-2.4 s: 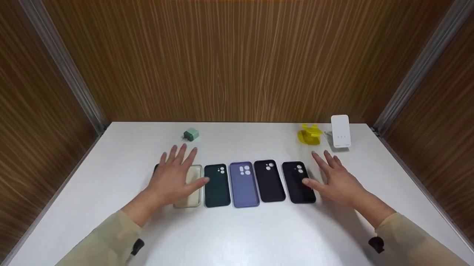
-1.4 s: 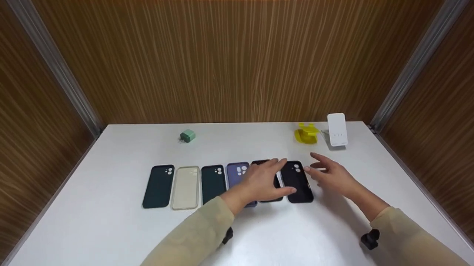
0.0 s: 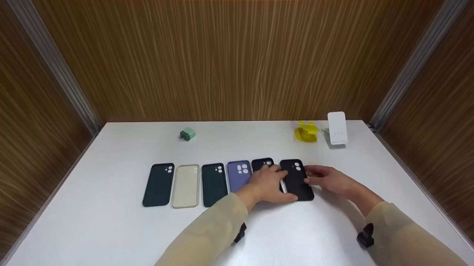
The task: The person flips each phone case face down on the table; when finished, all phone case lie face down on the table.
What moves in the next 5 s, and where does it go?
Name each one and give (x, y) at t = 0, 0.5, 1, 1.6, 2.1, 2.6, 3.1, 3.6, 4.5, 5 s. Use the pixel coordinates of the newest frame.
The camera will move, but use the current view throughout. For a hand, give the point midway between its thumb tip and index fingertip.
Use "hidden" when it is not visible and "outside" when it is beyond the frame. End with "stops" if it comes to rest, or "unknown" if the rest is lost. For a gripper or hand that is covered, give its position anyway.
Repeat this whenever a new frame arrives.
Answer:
right hand: (307, 172) (307, 170) (309, 166) (311, 165) (313, 165) (312, 164) (312, 164) (308, 164) (303, 165) (304, 164)

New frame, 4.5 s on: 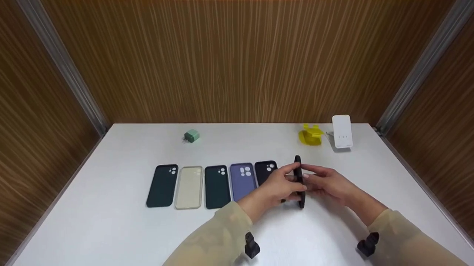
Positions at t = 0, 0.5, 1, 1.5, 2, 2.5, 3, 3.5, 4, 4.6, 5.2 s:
left hand: (308, 174) (304, 171) (302, 172) (297, 174) (296, 175) (296, 176) (297, 173) (277, 164) (267, 175) (268, 184) (268, 185)
right hand: (306, 169) (307, 168) (315, 167) (311, 169) (311, 171) (311, 174) (312, 173) (308, 167) (288, 169) (284, 174) (284, 177)

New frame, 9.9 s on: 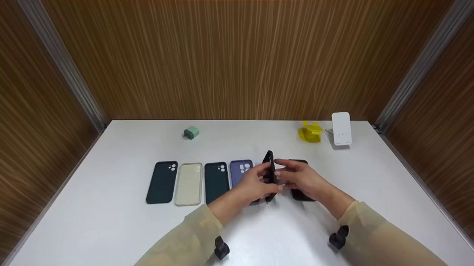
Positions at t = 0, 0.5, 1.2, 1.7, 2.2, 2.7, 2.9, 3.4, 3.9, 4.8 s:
black phone case with diagonal lens holes: (270, 176) (272, 175) (276, 167) (274, 167) (274, 170) (273, 175) (274, 176) (274, 177) stops
left hand: (281, 173) (280, 171) (277, 163) (271, 159) (268, 164) (268, 168) (268, 169) (269, 172) stops

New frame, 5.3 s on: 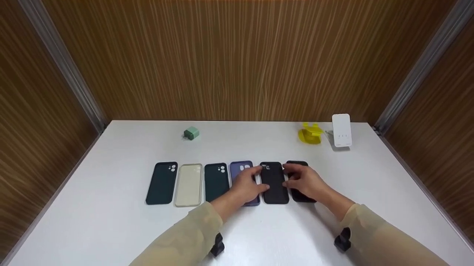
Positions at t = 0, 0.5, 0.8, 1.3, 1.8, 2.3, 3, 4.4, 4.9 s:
left hand: (269, 174) (256, 162) (241, 165) (238, 174) (239, 176) (240, 177) (239, 178) (239, 175) (241, 174)
right hand: (287, 172) (285, 169) (271, 169) (259, 172) (257, 176) stops

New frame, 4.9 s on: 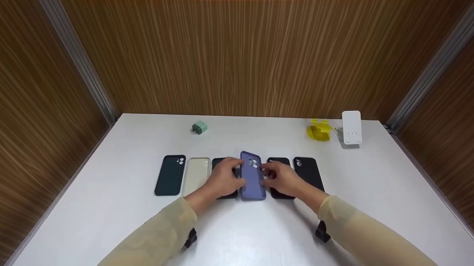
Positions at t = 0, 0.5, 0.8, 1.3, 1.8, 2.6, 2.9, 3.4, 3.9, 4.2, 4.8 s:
left hand: (248, 168) (250, 167) (250, 167) (248, 168) (250, 167) (257, 163) (260, 164) stops
right hand: (264, 173) (264, 174) (265, 174) (264, 174) (263, 172) (263, 161) (263, 162) (262, 161) (262, 161) (263, 161) (264, 155)

